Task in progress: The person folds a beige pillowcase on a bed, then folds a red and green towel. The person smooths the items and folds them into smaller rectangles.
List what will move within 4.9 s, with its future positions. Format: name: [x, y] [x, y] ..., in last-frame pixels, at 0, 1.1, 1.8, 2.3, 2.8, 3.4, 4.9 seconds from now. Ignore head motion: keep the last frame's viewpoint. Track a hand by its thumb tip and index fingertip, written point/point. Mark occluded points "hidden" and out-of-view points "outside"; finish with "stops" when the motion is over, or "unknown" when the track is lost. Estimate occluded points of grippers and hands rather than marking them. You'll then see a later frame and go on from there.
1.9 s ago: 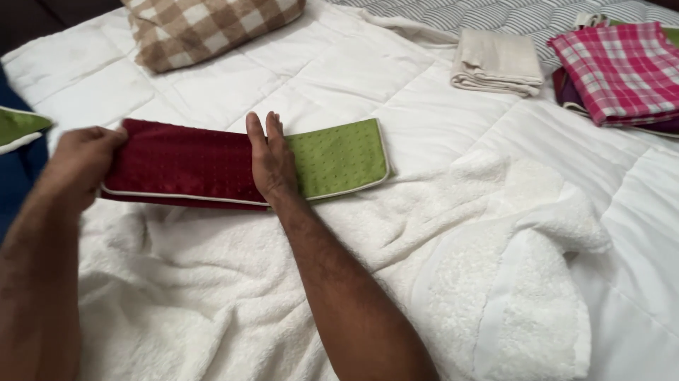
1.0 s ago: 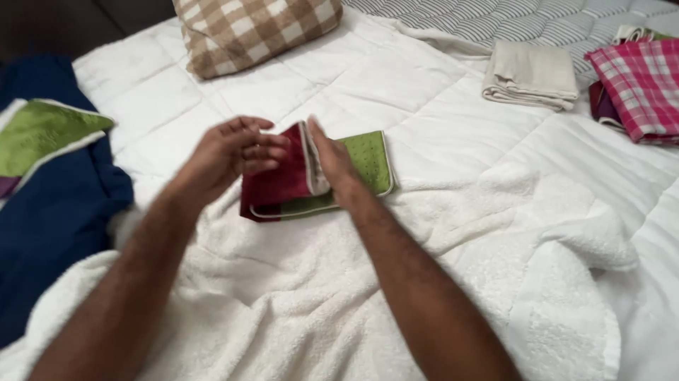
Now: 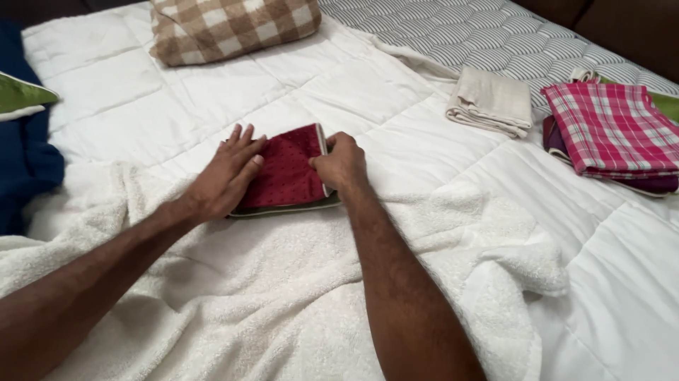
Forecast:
red and green towel: [286, 171] [277, 172] [283, 177] [274, 175] [286, 178] [292, 175] [275, 161]
left hand: [257, 160]/[260, 135] [250, 145]/[253, 132] [234, 146]/[235, 144] [269, 174]/[263, 144] [275, 174]/[255, 140] [269, 172]/[249, 139] [222, 161]/[234, 177]
right hand: [306, 162]/[324, 148] [293, 154]/[301, 130] [297, 156]/[312, 135] [281, 164]/[297, 139] [303, 160]/[324, 135] [320, 159]/[332, 135] [237, 198]/[243, 184]

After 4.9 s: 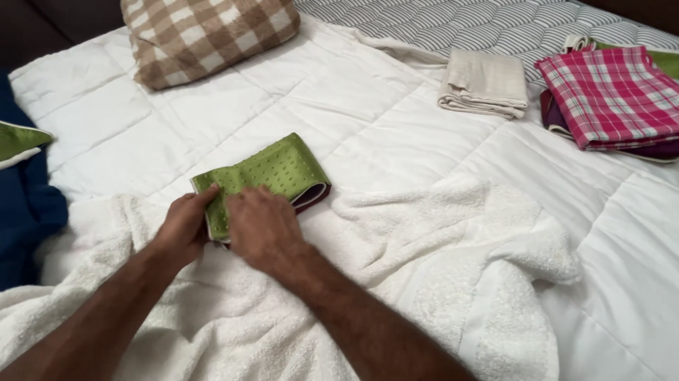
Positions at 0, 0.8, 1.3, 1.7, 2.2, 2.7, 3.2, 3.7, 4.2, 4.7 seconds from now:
red and green towel: [269, 178] [283, 198] [280, 193] [281, 199] [282, 198] [277, 200] [282, 203] [284, 202] [288, 197] [282, 198]
left hand: [216, 185]/[231, 199] [222, 179]/[229, 188] [272, 195]/[269, 168] [269, 201]/[251, 167] [270, 199]/[258, 165] [264, 212]/[246, 176] [254, 215]/[235, 179] [273, 221]/[269, 188] [262, 217]/[254, 179] [226, 198]/[212, 184]
right hand: [235, 223]/[239, 207] [334, 194]/[345, 184] [279, 185]/[285, 161] [291, 181]/[313, 153] [293, 186]/[312, 153] [286, 198]/[308, 165] [299, 197]/[324, 164] [290, 220]/[302, 182] [298, 213]/[320, 172] [274, 206]/[292, 173]

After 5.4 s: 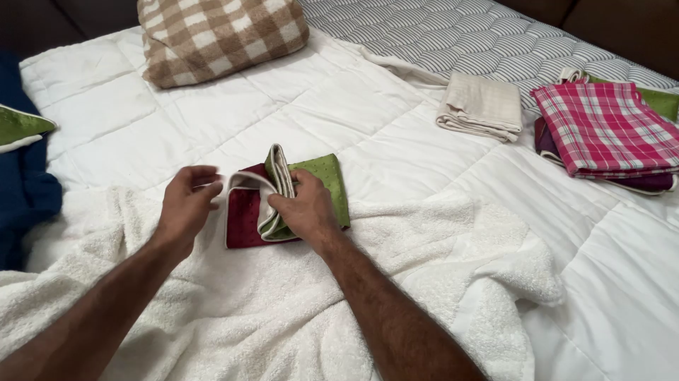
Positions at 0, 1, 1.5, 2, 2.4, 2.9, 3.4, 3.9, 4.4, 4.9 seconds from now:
red and green towel: [281, 199] [268, 203] [280, 202] [279, 203] [280, 204] [279, 195] [275, 195] [229, 154] [265, 210] [261, 213]
left hand: [219, 183]/[223, 170] [223, 181]/[215, 189] [270, 195]/[271, 170] [260, 200]/[249, 171] [253, 201]/[241, 170] [290, 244]/[289, 195] [298, 244]/[286, 188] [192, 153]/[200, 132] [231, 198]/[211, 175] [260, 202]/[247, 170]
right hand: [270, 197]/[284, 181] [269, 207]/[286, 177] [285, 190]/[295, 161] [290, 192]/[312, 163] [295, 193]/[320, 164] [316, 188]/[336, 176] [305, 183]/[324, 176] [284, 158]/[318, 139] [308, 204]/[323, 186] [253, 193]/[274, 166]

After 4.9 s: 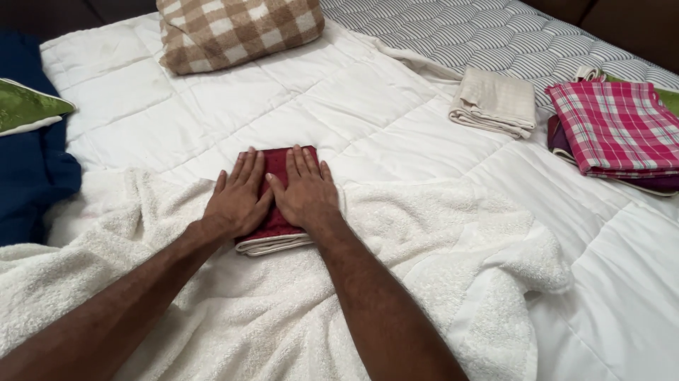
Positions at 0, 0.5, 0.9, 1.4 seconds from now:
left hand: [274, 187]/[261, 154] [275, 206]/[250, 170] [267, 218]/[241, 184] [258, 204]/[257, 208]
right hand: [268, 178]/[288, 152] [285, 200]/[303, 168] [308, 219]/[333, 195] [302, 211]/[319, 209]

